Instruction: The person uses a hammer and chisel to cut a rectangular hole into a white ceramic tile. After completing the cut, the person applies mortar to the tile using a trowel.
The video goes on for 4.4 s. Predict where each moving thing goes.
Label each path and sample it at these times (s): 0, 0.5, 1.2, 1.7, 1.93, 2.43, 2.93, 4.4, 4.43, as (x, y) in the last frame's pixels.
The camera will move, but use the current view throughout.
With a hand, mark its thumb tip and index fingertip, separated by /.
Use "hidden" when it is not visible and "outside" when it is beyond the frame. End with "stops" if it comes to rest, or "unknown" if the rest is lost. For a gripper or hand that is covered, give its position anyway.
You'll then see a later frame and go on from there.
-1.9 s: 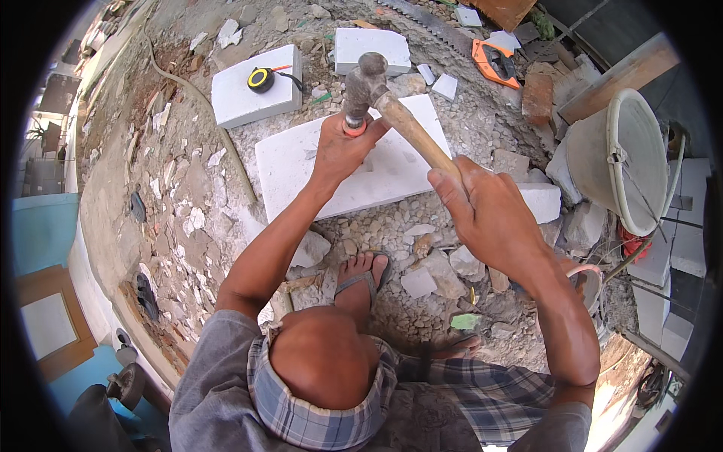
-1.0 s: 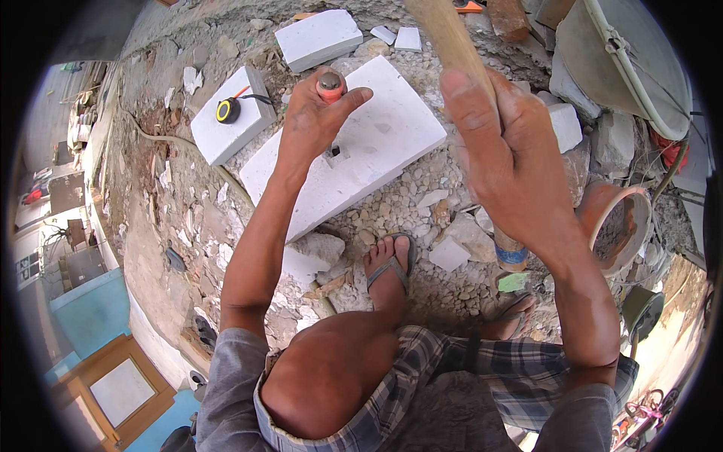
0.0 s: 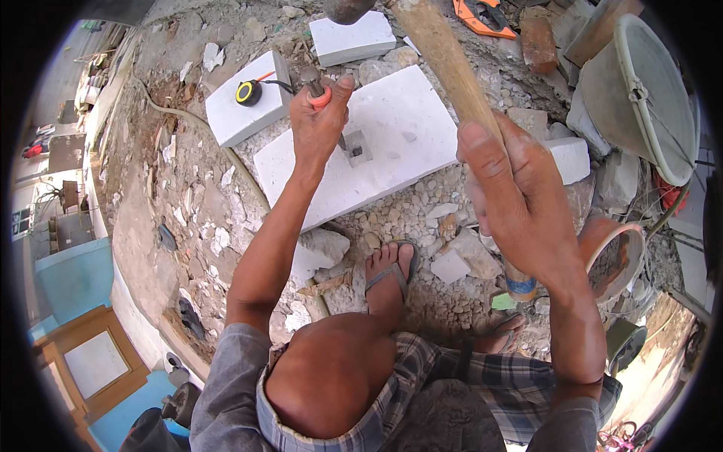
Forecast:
wooden-handled hammer: (465, 96) (483, 101) (485, 92) (426, 122) (407, 128) (386, 138) (417, 102) (382, 124) (389, 122)
orange-handled chisel: (322, 102) (357, 104) (295, 104) (331, 131) (334, 136) (323, 127) (313, 107) (339, 119) (338, 119)
left hand: (352, 77)/(339, 105) (390, 98)/(365, 113) (311, 68)/(306, 92) (364, 105)/(346, 128) (367, 114)/(347, 136) (354, 106)/(347, 121) (338, 79)/(332, 107) (366, 102)/(358, 125) (364, 101)/(355, 125)
right hand: (474, 125)/(468, 157) (470, 131)/(479, 156) (481, 137)/(477, 161) (410, 183)/(443, 183) (423, 177)/(456, 173) (407, 170)/(443, 165) (426, 153)/(456, 165) (409, 159)/(451, 165) (414, 157)/(456, 164)

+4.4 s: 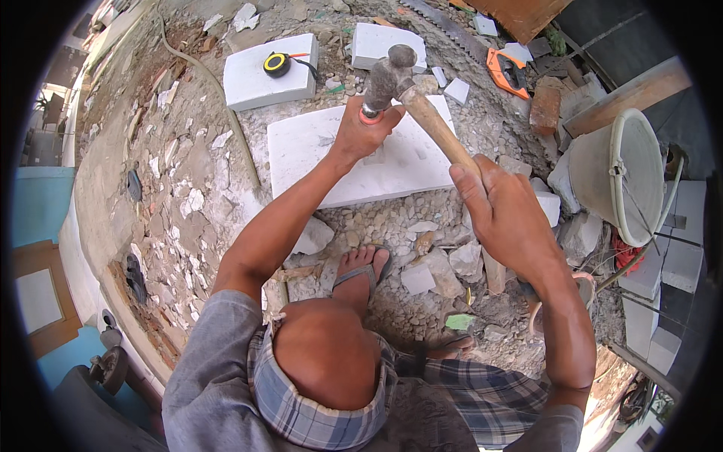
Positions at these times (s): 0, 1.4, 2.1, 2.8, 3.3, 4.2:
wooden-handled hammer: (441, 136) (449, 133) (464, 117) (461, 111) (437, 144) (432, 128)
orange-handled chisel: (371, 118) (379, 120) (351, 121) (366, 118) stops
left hand: (399, 111)/(383, 129) (418, 116)/(393, 132) (382, 102)/(370, 125) (399, 110)/(383, 129) (387, 106)/(378, 122) (396, 98)/(383, 119)
right hand: (459, 168)/(476, 184) (463, 169)/(478, 181) (468, 175)/(489, 186) (457, 157)/(478, 163) (457, 185)/(477, 194) (452, 162)/(478, 168)

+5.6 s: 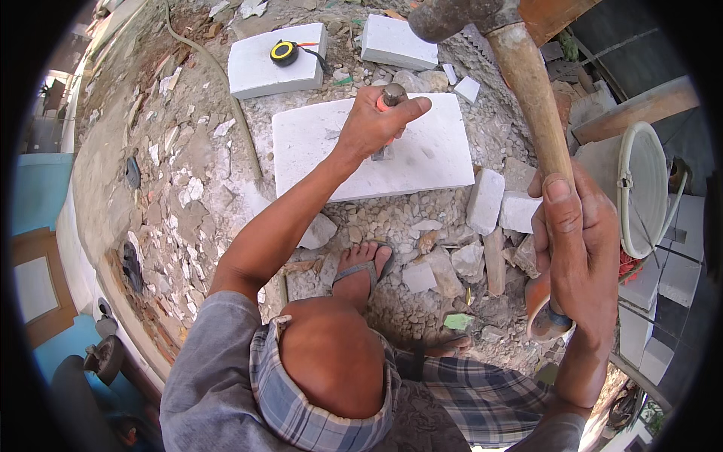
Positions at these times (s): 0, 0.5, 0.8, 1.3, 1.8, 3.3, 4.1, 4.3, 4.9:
wooden-handled hammer: (544, 124) (601, 99) (527, 116) (464, 151) (524, 210) (506, 124) (443, 141) (551, 168) (510, 156)
orange-handled chisel: (386, 107) (383, 109) (378, 117) (374, 123) (369, 106) (388, 119) (366, 132) (335, 102) (395, 107)
left hand: (426, 107)/(396, 123) (417, 103)/(395, 125) (412, 111)/(391, 131) (409, 111)/(393, 130) (396, 90)/(383, 108) (410, 108)/(386, 120) (397, 126)/(384, 142) (371, 78)/(362, 99) (435, 108)/(407, 109)
right hand: (557, 182)/(539, 198) (557, 130)/(537, 151) (522, 165)/(520, 173) (486, 182)/(495, 195) (523, 250)/(527, 259) (512, 164)/(515, 195) (471, 188)/(495, 189) (547, 215)/(540, 222) (516, 182)/(496, 197)

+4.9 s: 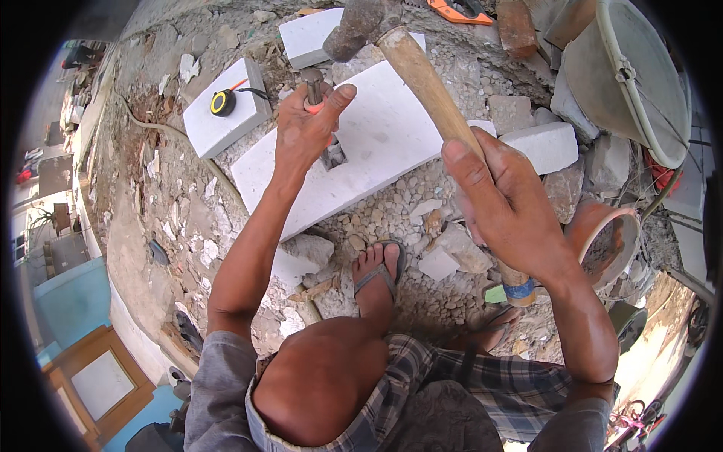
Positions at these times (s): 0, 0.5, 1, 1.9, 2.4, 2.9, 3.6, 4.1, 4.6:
wooden-handled hammer: (441, 107) (486, 108) (499, 109) (421, 138) (422, 133) (451, 139) (506, 105) (511, 155) (512, 206)
orange-handled chisel: (317, 111) (342, 119) (275, 112) (323, 119) (307, 128) (292, 112) (200, 143) (243, 207) (237, 205)
large white block with square hole: (342, 147) (342, 147) (342, 147) (342, 147) (342, 147) (342, 147) (342, 147) (338, 162) (356, 173)
left hand: (356, 91)/(335, 105) (381, 117)/(349, 125) (280, 62)/(272, 91) (360, 109)/(334, 126) (338, 101)/(332, 127) (317, 91)/(307, 122) (194, 106)/(205, 128) (249, 169)/(256, 197) (236, 165)/(246, 184)
right hand: (455, 141)/(454, 163) (474, 150)/(479, 173) (492, 157)/(475, 169) (431, 176)/(445, 185) (430, 174)/(444, 183) (446, 181)/(455, 195) (504, 150)/(518, 155) (412, 89)/(435, 106) (455, 101)/(477, 112)

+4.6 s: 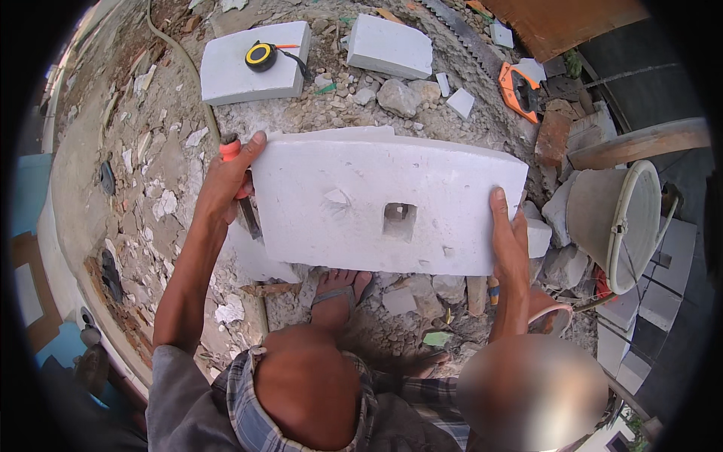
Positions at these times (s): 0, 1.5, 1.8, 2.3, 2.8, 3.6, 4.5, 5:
wooden-handled hammer: (494, 282) (494, 282) (475, 214) (519, 222) (491, 328) (508, 286) (513, 294) (494, 327)
orange-handled chisel: (239, 181) (222, 277) (177, 243) (336, 134) (319, 149) (328, 155) (315, 160) (314, 158)
large white block with square hole: (384, 208) (348, 203) (356, 191) stops
left hand: (260, 137)/(255, 160) (248, 267)/(233, 234) (196, 210)/(191, 212) (388, 126)/(349, 150) (356, 147)/(342, 154) (366, 142)/(342, 162) (345, 144)/(326, 162) (364, 162)/(349, 167)
right hand: (495, 189)/(494, 195) (452, 228)/(445, 210) (482, 221)/(498, 219) (501, 230)/(496, 232) (422, 284)/(445, 263) (470, 296)/(466, 280) (472, 300)/(464, 280) (426, 293)/(442, 269)

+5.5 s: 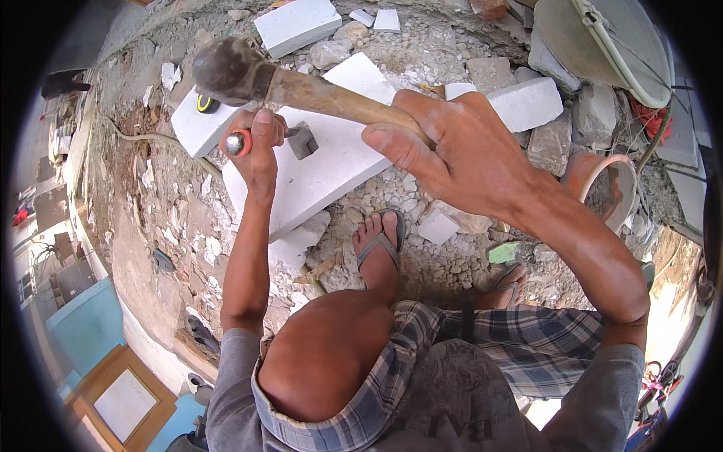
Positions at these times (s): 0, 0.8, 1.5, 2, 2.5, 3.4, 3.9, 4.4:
wooden-handled hammer: (356, 108) (331, 144) (415, 128) (429, 80) (401, 48) (368, 81) (360, 18) outside
orange-handled chisel: (249, 140) (303, 154) (311, 137) (220, 123) (289, 88) (297, 112) (283, 87) (271, 103)
left hand: (263, 114)/(265, 134) (299, 124)/(298, 115) (327, 125)/(310, 143) (232, 87)/(241, 118) (320, 84)/(297, 80) (321, 96)/(311, 114) (303, 65)/(297, 100) (277, 86)/(279, 87)
right hand: (364, 146)/(401, 138) (342, 175)/(388, 147) (375, 169)/(412, 160) (425, 119)/(440, 140) (385, 69)/(417, 115) (365, 84)/(411, 104) (356, 25)/(390, 69) (336, 6)/(381, 42)

